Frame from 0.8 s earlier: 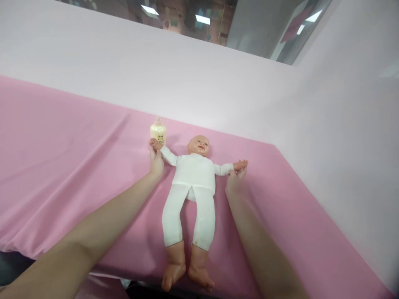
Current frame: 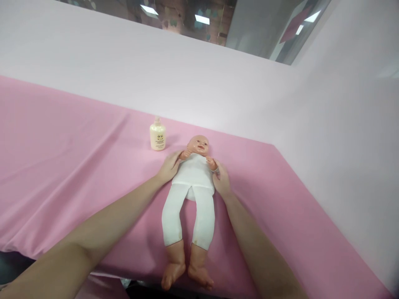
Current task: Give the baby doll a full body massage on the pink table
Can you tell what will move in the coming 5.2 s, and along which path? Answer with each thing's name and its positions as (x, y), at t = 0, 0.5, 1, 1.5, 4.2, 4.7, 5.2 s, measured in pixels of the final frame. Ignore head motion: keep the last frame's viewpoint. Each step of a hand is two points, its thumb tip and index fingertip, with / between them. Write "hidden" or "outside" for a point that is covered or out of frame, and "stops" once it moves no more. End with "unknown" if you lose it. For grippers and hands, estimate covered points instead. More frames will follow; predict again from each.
left hand: (182, 157)/(186, 150) (169, 148)/(168, 141) (163, 147)/(165, 146) (184, 161)/(186, 155) (172, 149)/(172, 147) (160, 146)/(164, 149) (183, 158)/(183, 153)
right hand: (214, 173)/(211, 158) (222, 168)/(229, 154) (227, 169)/(237, 156) (213, 173)/(211, 160) unknown

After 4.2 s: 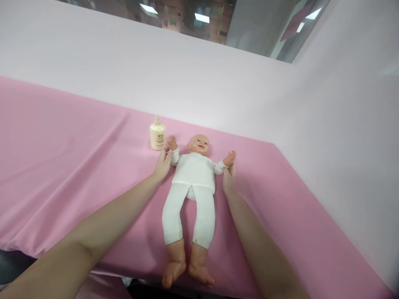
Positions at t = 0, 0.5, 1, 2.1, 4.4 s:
left hand: (172, 148)/(172, 147) (160, 145)/(164, 149) (183, 157)/(183, 153) (162, 147)/(159, 139) (165, 145)/(160, 136)

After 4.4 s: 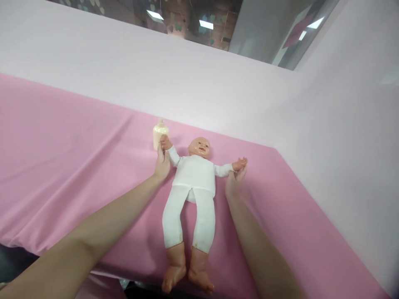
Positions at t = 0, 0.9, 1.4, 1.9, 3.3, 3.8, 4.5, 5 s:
left hand: (168, 147)/(163, 138) (170, 150)/(170, 144) (159, 149)/(159, 146) (187, 162)/(191, 156) (155, 147)/(160, 147) (187, 161)/(188, 156) (180, 156)/(177, 144) (179, 159)/(180, 151)
right hand: (230, 170)/(244, 158) (225, 171)/(234, 157) unknown

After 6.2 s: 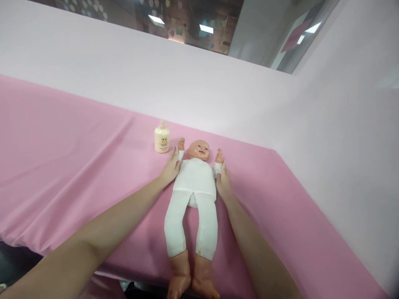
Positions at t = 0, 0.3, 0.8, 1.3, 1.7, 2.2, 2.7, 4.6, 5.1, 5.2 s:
left hand: (180, 160)/(178, 146) (181, 161)/(179, 150) (183, 162)/(174, 143) (187, 165)/(184, 150) (180, 160)/(179, 148) (180, 163)/(178, 148) (189, 171)/(188, 161) (188, 168)/(187, 165) (178, 159)/(177, 149) (178, 159)/(176, 150)
right hand: (217, 170)/(223, 159) (219, 170)/(220, 162) (217, 170)/(233, 160) (216, 172)/(224, 159) (217, 171)/(220, 161) (217, 171)/(221, 163) (210, 175)/(215, 168) (213, 173)/(216, 162) (219, 168)/(221, 160) (220, 167)/(221, 161)

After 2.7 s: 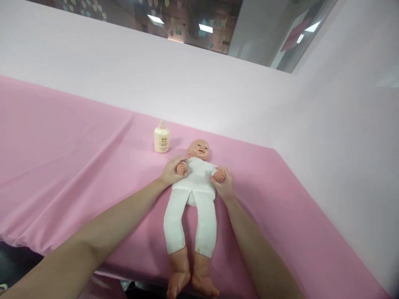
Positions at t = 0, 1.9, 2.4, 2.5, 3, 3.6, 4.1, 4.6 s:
left hand: (188, 171)/(188, 160) (188, 167)/(187, 164) (178, 158)/(177, 149) (178, 159)/(176, 150) (183, 160)/(173, 145) (185, 163)/(182, 149) (182, 160)/(180, 153) (184, 162)/(180, 149)
right hand: (209, 174)/(215, 168) (213, 173)/(215, 162) (219, 168)/(221, 160) (220, 166)/(221, 161) (216, 169)/(229, 157) (213, 172)/(223, 159) (217, 169)/(223, 160) unknown

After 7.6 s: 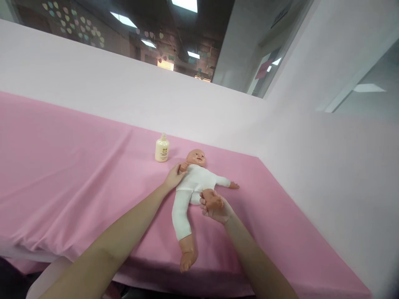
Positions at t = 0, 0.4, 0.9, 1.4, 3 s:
left hand: (188, 171)/(186, 165) (191, 176)/(191, 172) (160, 157)/(158, 155) (188, 171)/(186, 166) (181, 163)/(180, 163)

